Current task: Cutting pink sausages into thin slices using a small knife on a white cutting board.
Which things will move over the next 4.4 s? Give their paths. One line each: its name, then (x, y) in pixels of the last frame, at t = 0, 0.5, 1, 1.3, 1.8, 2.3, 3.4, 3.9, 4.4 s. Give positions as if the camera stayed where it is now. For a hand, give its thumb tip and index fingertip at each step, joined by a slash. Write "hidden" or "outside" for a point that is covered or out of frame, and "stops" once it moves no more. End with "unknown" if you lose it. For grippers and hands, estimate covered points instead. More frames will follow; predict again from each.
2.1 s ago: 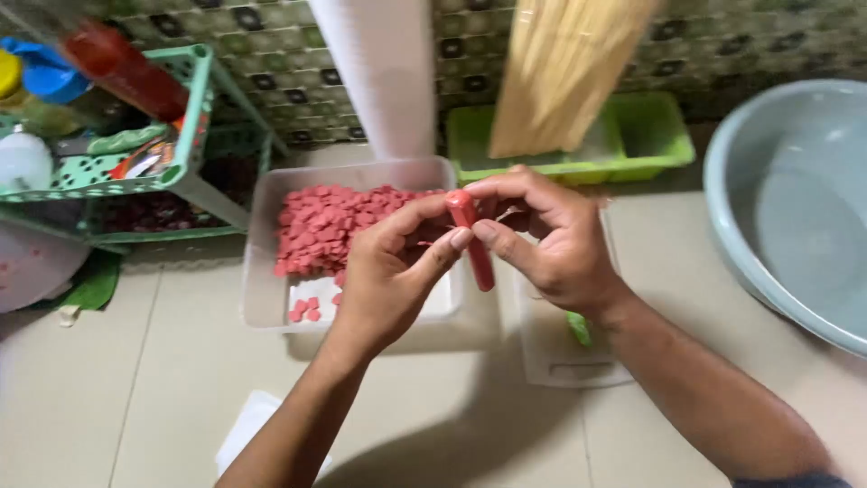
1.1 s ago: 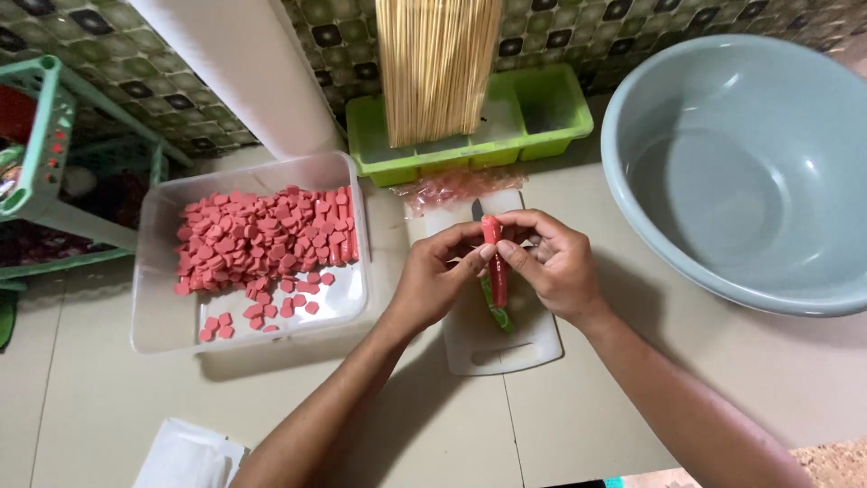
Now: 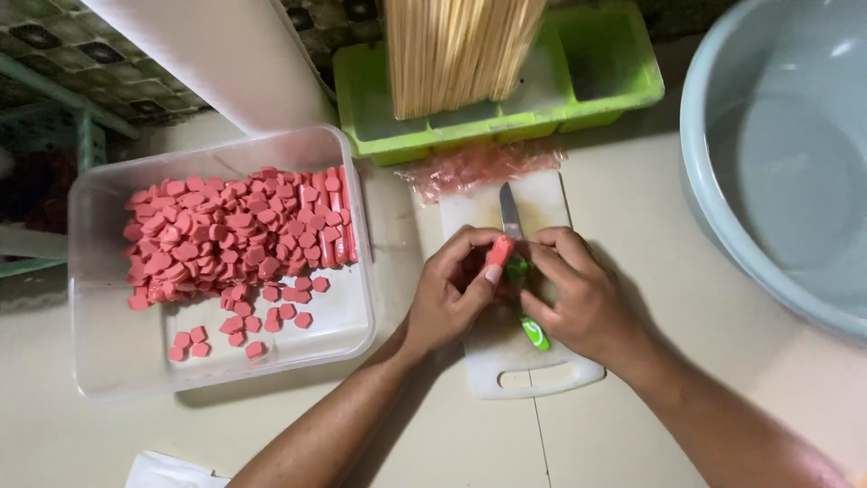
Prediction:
pink wrapped sausage: (496, 258) (495, 272) (509, 276) (497, 280) (492, 285) (502, 284) (510, 284) (518, 286) (515, 280)
small green-handled knife: (519, 267) (546, 255) (571, 276) (578, 293) (555, 294) (564, 318) (565, 312) stops
left hand: (498, 263)/(507, 236) (504, 277)/(514, 246) (492, 283)/(529, 260) (510, 293)/(512, 260) (503, 299)/(524, 263) (506, 298)/(512, 268) (511, 291)/(518, 272) (516, 290)/(520, 275) (517, 293)/(523, 264)
right hand: (524, 289)/(523, 249) (568, 282)/(549, 249) (581, 318)/(561, 250) (581, 340)/(555, 259) (554, 315)/(538, 268) (559, 326)/(542, 281) (552, 317)/(535, 277) (556, 312)/(535, 272) (556, 312)/(532, 265)

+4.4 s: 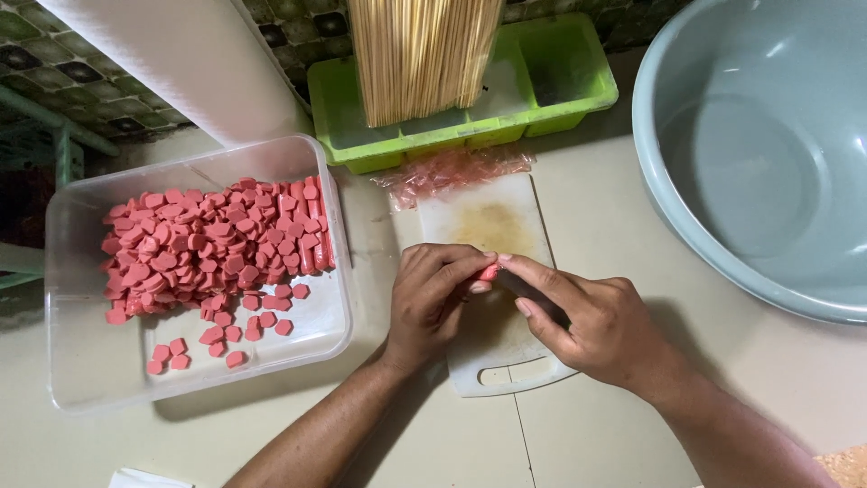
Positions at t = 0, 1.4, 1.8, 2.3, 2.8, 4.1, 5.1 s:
small green-handled knife: (545, 304) (545, 303) (550, 304) (555, 318) stops
left hand: (489, 285)/(493, 257) (475, 276)/(494, 255) (471, 277)/(490, 253) (483, 288)/(489, 264) (487, 285)/(496, 266) stops
right hand: (526, 301)/(501, 256) (529, 305)/(500, 267) (533, 302)/(499, 266) (533, 310)/(484, 279) (536, 322)/(502, 285) (544, 316)/(506, 276) (538, 306)/(498, 269)

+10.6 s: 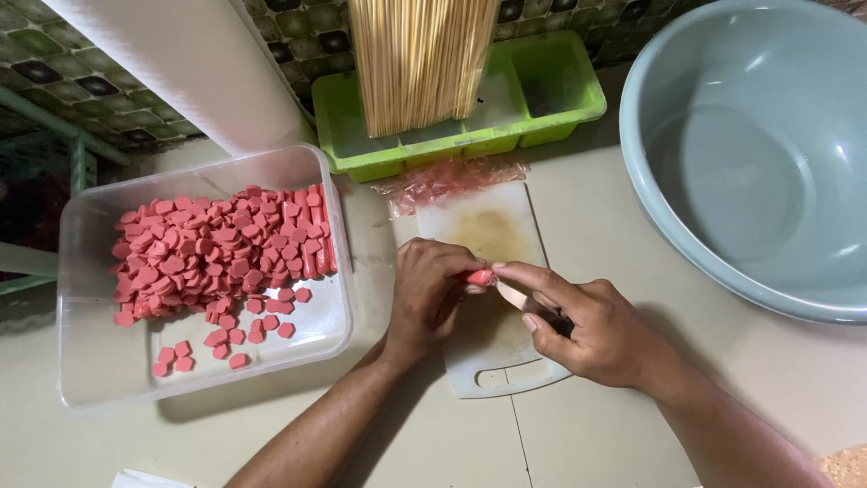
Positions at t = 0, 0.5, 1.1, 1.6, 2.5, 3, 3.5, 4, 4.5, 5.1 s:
left hand: (481, 287)/(484, 263) (485, 287)/(489, 266) (480, 284)/(487, 263) (482, 290)/(494, 266) (464, 285)/(489, 272) (458, 278)/(489, 273) (462, 279)/(490, 277) (458, 275)/(487, 275) (465, 280)/(491, 282) (489, 297)/(497, 272)

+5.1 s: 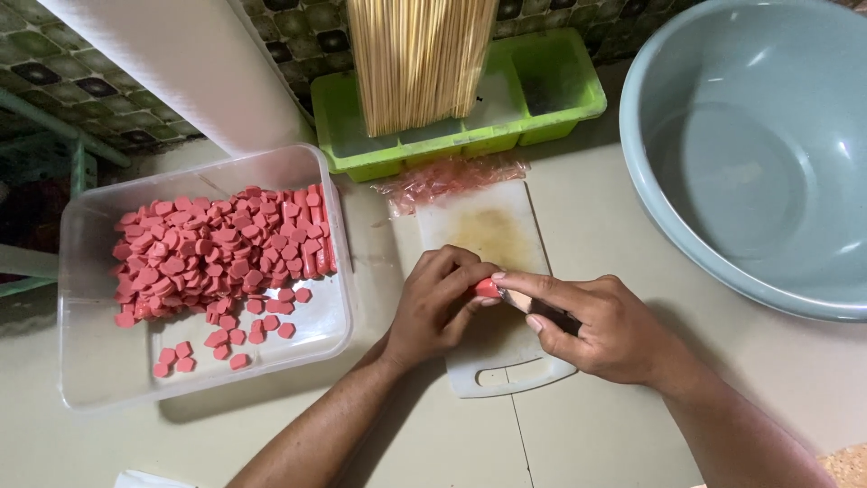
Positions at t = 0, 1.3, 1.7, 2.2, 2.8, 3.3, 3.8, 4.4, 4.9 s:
small green-handled knife: (547, 312) (542, 303) (545, 301) (545, 308) (547, 308) (549, 310) (543, 304) (532, 303) (528, 297)
left hand: (490, 295)/(498, 271) (484, 281)/(489, 258) (482, 280)/(485, 260) (484, 281)/(489, 264) (485, 282)/(489, 267) (488, 281)/(495, 269) (485, 281)/(489, 267) (478, 274)/(485, 265) (477, 274)/(479, 263)
right hand: (543, 316)/(498, 280) (533, 308)/(501, 266) (536, 309)/(504, 268) (531, 314)/(498, 268) (535, 311)/(501, 269) (542, 308)/(503, 268) (531, 301)/(502, 259) (520, 304)/(506, 264) (514, 298)/(506, 264)

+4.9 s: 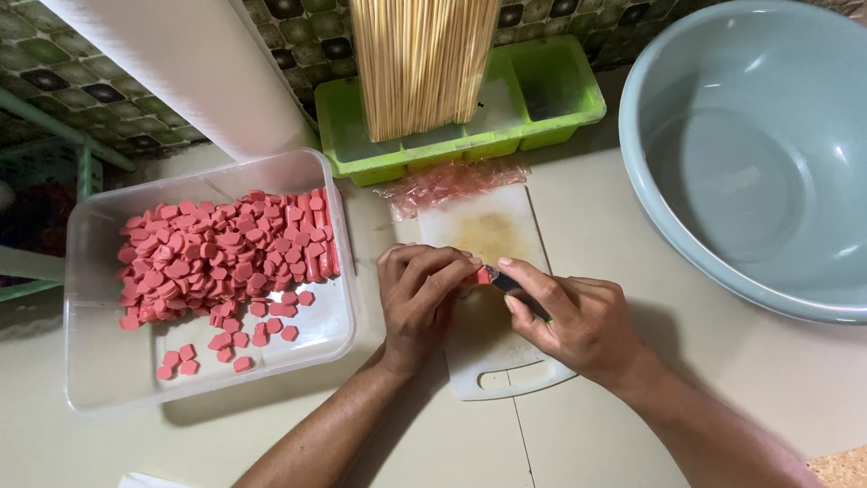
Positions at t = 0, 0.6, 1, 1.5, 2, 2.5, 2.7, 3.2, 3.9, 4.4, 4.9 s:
pink wrapped sausage: (481, 275) (473, 278) (480, 275) (481, 274) (490, 279) (489, 281) (490, 280) (491, 279) (506, 287) (478, 273) (483, 274)
small green-handled knife: (528, 300) (555, 286) (550, 296) (546, 296) (548, 294) (545, 298) (544, 299) (544, 300) (548, 289) (558, 291) (541, 300)
left hand: (478, 276)/(480, 266) (482, 281)/(472, 267) (480, 290)/(485, 263) (485, 287)/(488, 262) (492, 284)/(497, 267) (493, 282)/(498, 267) (493, 284)/(495, 268) (494, 284)/(497, 269) (502, 296)/(501, 284) (480, 286)/(481, 259) (477, 289)/(491, 256)
right hand: (515, 301)/(506, 267) (539, 282)/(533, 241) (533, 296)/(513, 265) (531, 303)/(507, 264) (534, 297)/(507, 261) (529, 300)/(500, 265) (529, 298)/(496, 265) (531, 294)/(498, 259) (530, 288)/(519, 253) (536, 292)/(523, 254) (530, 306)/(508, 267)

